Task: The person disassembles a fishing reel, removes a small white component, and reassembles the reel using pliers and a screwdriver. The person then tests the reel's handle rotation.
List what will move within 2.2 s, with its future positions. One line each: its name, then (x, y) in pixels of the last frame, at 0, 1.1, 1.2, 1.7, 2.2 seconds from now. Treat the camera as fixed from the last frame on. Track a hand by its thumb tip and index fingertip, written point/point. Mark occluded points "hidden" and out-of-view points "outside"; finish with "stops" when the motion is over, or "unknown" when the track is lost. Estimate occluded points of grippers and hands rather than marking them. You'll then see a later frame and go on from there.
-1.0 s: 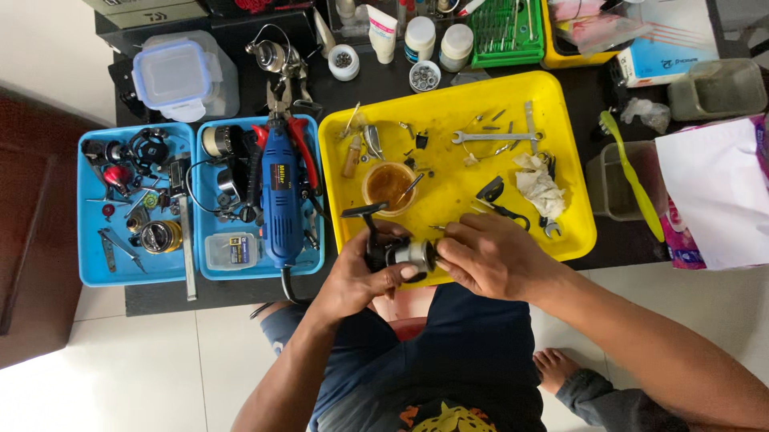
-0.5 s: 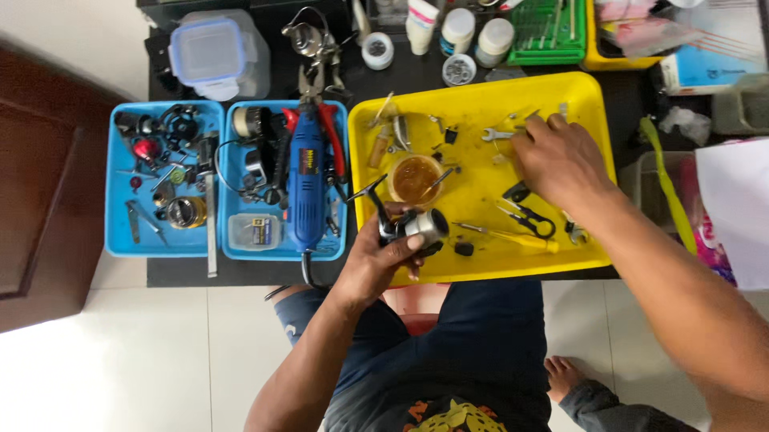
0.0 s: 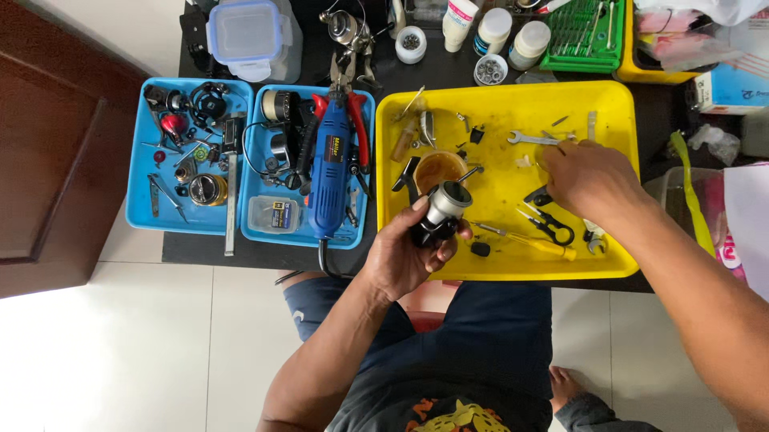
black and silver fishing reel: (440, 214) (479, 231) (479, 228) (468, 233) (463, 236)
curved silver bail wire: hidden (525, 194) (523, 192) (495, 170) (516, 197)
left hand: (423, 200)/(459, 203) (486, 237)/(481, 207) (490, 234)/(484, 203) (491, 233)/(475, 207) (484, 240)/(485, 210)
right hand: (555, 180)/(555, 164) (512, 220)/(518, 212) (507, 217)/(520, 209) (493, 203)/(497, 199) (494, 212)/(495, 209)

